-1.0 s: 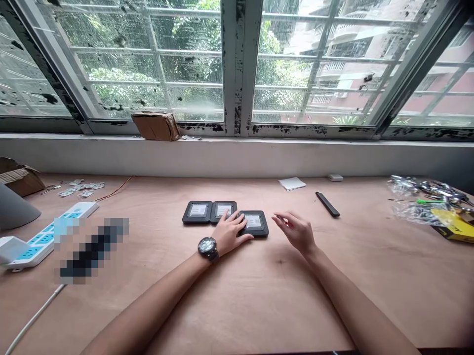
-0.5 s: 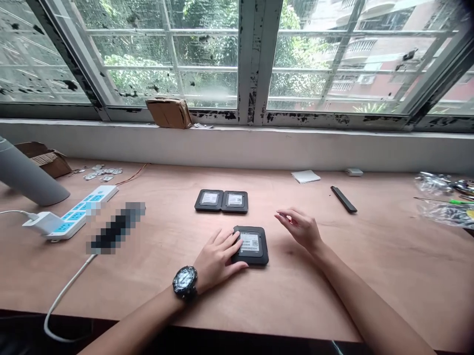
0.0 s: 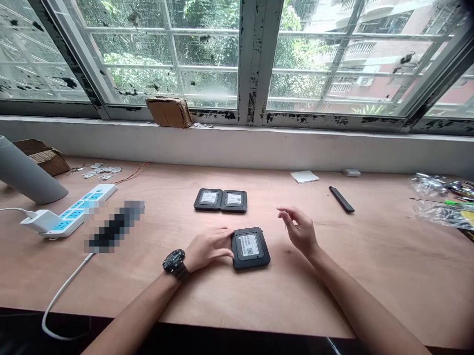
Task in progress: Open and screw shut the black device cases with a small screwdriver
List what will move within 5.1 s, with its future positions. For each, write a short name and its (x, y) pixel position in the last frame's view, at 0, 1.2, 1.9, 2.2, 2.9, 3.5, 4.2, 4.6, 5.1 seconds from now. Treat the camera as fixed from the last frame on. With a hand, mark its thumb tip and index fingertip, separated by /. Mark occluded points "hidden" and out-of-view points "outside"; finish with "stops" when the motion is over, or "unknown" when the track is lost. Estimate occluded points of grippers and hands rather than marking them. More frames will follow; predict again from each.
black device case with circuit board: (250, 248) (260, 259) (259, 259) (259, 259) (257, 256) (254, 254) (256, 254) (255, 254) (221, 252)
black case cover with white label: (250, 246) (260, 255) (259, 255) (259, 255) (257, 252) (254, 251) (255, 251) (255, 251) (272, 238)
small red-handled screwdriver: hidden (274, 230) (247, 231) (270, 218) (284, 228) stops
left hand: (233, 256)/(236, 231) (243, 286)/(246, 235) (236, 275)/(237, 235) (237, 278)/(238, 234) (250, 282)/(248, 230) (248, 280)/(244, 227) (247, 280)/(242, 226) (248, 282)/(246, 226) (223, 284)/(208, 236)
right hand: (282, 214)/(278, 211) (283, 216)/(274, 223) (254, 216)/(242, 212) (267, 215)/(262, 212) (264, 246)/(265, 238) (245, 243)/(261, 233) (245, 240)/(262, 235) (247, 241)/(260, 236) (268, 239)/(274, 237)

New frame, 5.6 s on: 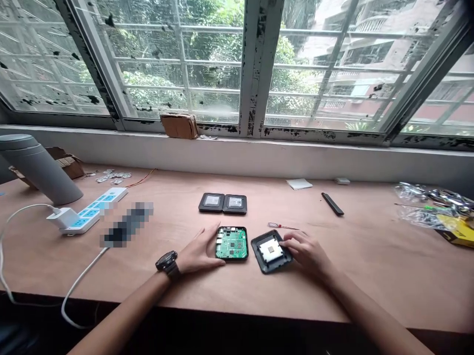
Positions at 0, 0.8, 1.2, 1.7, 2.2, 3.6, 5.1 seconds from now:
black device case with circuit board: (232, 244) (235, 240) (235, 240) (248, 242) stops
black case cover with white label: (271, 251) (266, 243) (266, 243) (286, 236) (243, 239) (249, 240) (248, 242)
right hand: (289, 245)/(280, 248) (286, 269)/(284, 228) (279, 267)/(273, 222) (291, 230)/(293, 206) (233, 259)/(225, 223) (258, 267)/(255, 228) (269, 221)/(269, 219)

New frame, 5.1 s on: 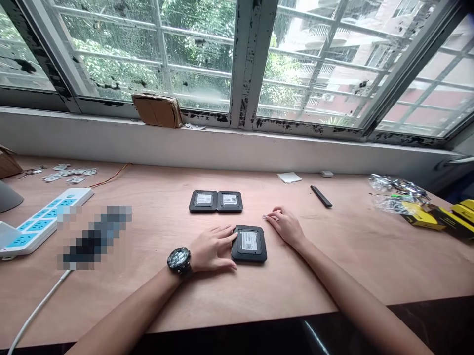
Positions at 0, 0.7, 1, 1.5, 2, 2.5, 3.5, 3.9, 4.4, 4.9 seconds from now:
black device case with circuit board: (249, 245) (254, 246) (254, 247) (253, 247) (253, 247) (253, 247) (233, 243) (170, 227) (182, 196) (212, 196)
black case cover with white label: (249, 242) (254, 243) (254, 244) (253, 244) (253, 244) (253, 244) (232, 241) (170, 224) (182, 194) (212, 194)
black device case with circuit board: (230, 201) (230, 201) (230, 201) (230, 201) (230, 201) (230, 201) (230, 201) (230, 201) (239, 218) (246, 239)
black case cover with white label: (230, 199) (230, 199) (230, 199) (230, 199) (230, 199) (230, 199) (230, 199) (230, 199) (239, 216) (246, 236)
black device case with white label: (204, 201) (204, 201) (204, 201) (204, 201) (204, 201) (204, 201) (204, 201) (204, 201) (208, 199) (235, 199)
small red-handled screwdriver: hidden (265, 223) (265, 222) (253, 222) (243, 224) (267, 209) (285, 217) (294, 220) stops
left hand: (236, 269)/(239, 234) (242, 270)/(243, 237) (243, 272)/(243, 239) (216, 226)/(216, 216) (216, 224)/(216, 218) (218, 226)/(220, 225) (247, 265)/(247, 237) (188, 238)/(185, 217) (198, 206)/(194, 193) (227, 205)/(223, 193)
right hand: (268, 218)/(267, 215) (270, 214)/(264, 209) (263, 220)/(267, 215) (261, 212)/(256, 210) (250, 215)/(243, 212) (264, 206)/(269, 206) (263, 218)/(260, 219) (246, 218)/(241, 207) (243, 246)/(239, 221) (254, 267)/(248, 238)

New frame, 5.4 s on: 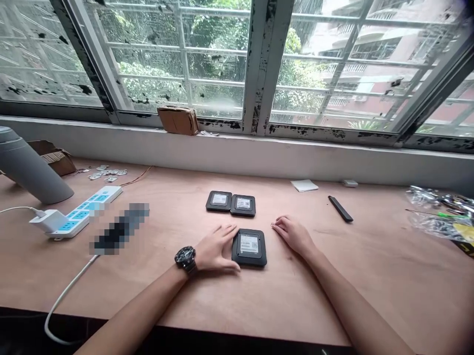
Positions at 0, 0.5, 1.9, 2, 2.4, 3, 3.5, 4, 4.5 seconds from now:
black device case with circuit board: (250, 248) (254, 255) stops
black case cover with white label: (250, 245) (254, 251) stops
small red-handled screwdriver: hidden hidden (268, 231) (260, 230) (245, 234) (278, 224) (293, 234) stops
left hand: (240, 268)/(241, 226) (236, 252)/(238, 224) (240, 277)/(242, 227) (234, 272)/(237, 226) (232, 272)/(237, 228) (237, 278)/(242, 232) (252, 285)/(251, 237) (250, 279)/(248, 230) (249, 281)/(248, 231)
right hand: (275, 226)/(277, 229) (276, 223)/(277, 224) (270, 223)/(265, 221) (267, 221)/(261, 220) (248, 227)/(244, 226) (271, 219)/(265, 212) (269, 244)/(265, 234) (252, 244)/(265, 236) (247, 241)/(263, 237)

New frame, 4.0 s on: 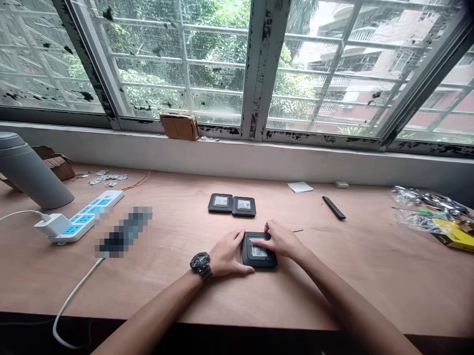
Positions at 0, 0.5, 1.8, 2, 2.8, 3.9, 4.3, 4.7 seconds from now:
black device case with circuit board: (259, 250) (259, 252) (222, 252) (224, 252) (238, 246) (253, 249) stops
black case cover with white label: (259, 248) (259, 250) (262, 240) (267, 251) (274, 252) (252, 243) (248, 246) (248, 245)
left hand: (254, 275)/(250, 229) (254, 276)/(250, 229) (217, 274)/(211, 237) (218, 274)/(215, 230) (226, 266)/(225, 229) (221, 230)/(220, 212) (223, 232)/(224, 216) (223, 231)/(224, 219)
right hand: (255, 242)/(266, 234) (249, 239)/(264, 235) (273, 244)/(271, 244) (284, 251)/(280, 255) (293, 273)/(288, 235) (243, 260)/(238, 226) (239, 263)/(236, 232) (238, 265)/(235, 231)

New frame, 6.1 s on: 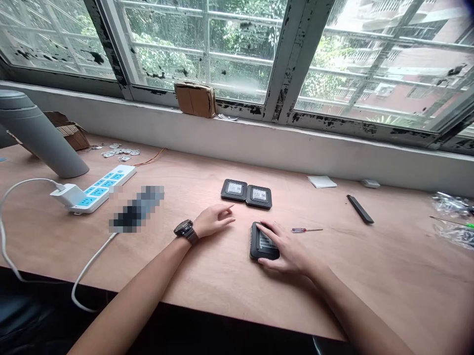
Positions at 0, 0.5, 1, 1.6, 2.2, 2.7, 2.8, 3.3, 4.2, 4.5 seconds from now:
left hand: (235, 220)/(237, 207) (234, 220)/(236, 206) (234, 219)/(235, 207) (234, 219)/(236, 208) (234, 219)/(236, 209) (244, 233)/(249, 219) (254, 250)/(261, 236) (257, 259)/(270, 256) (253, 256)/(268, 253) (251, 255)/(254, 231)
right hand: (263, 262)/(256, 224) (266, 258)/(257, 226) (270, 258)/(256, 223) (270, 260)/(256, 224) (269, 261)/(257, 226) (281, 269)/(279, 230) (281, 271)/(280, 233) (280, 268)/(270, 241) (282, 259)/(273, 236) (300, 232)/(295, 227)

